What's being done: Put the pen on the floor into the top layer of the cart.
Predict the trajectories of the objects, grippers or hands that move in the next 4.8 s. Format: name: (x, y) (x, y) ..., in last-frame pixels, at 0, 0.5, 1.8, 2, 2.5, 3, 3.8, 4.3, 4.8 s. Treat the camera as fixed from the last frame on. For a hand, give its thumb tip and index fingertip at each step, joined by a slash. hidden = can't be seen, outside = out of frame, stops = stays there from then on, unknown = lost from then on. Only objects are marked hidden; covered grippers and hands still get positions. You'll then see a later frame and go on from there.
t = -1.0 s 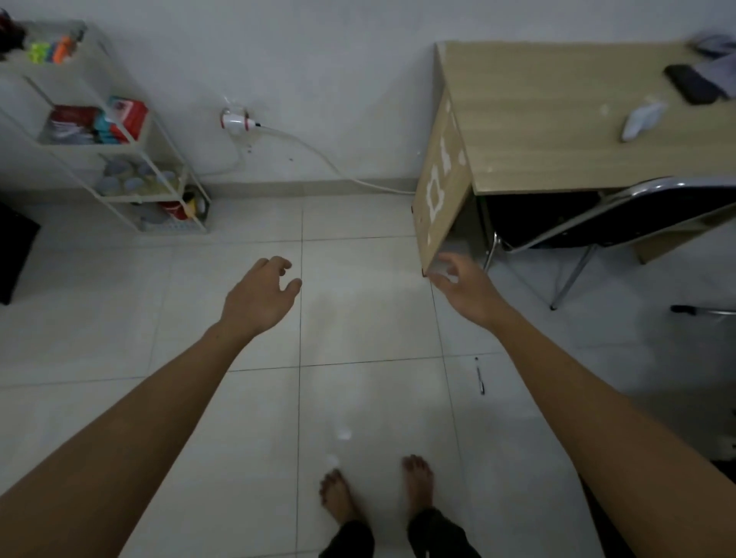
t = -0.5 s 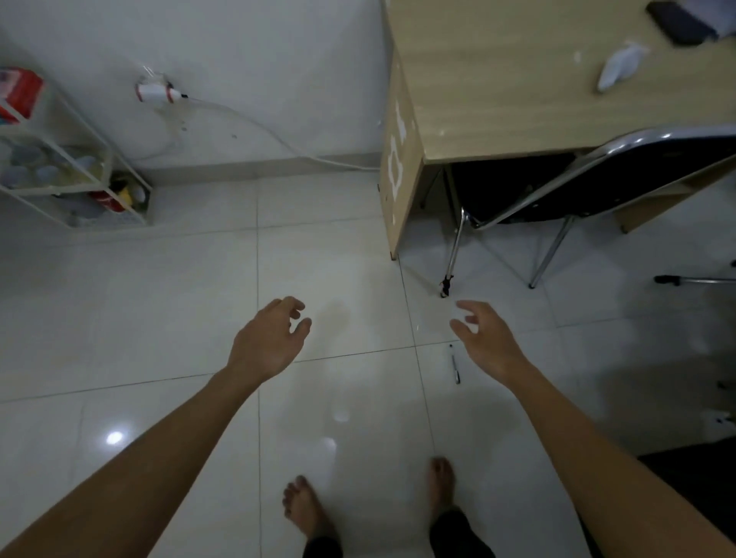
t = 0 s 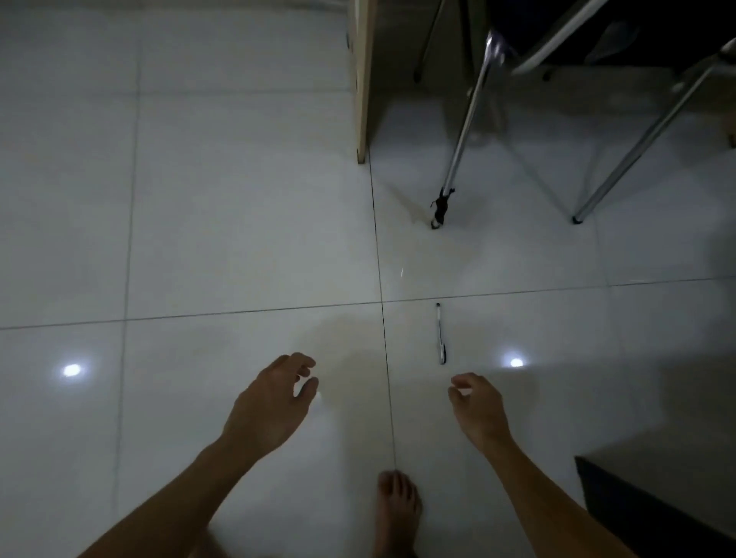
left hand: (314, 376)/(315, 362) (330, 395)/(331, 386) unknown
right hand: (450, 391)/(449, 384) (438, 352)/(447, 354) unknown

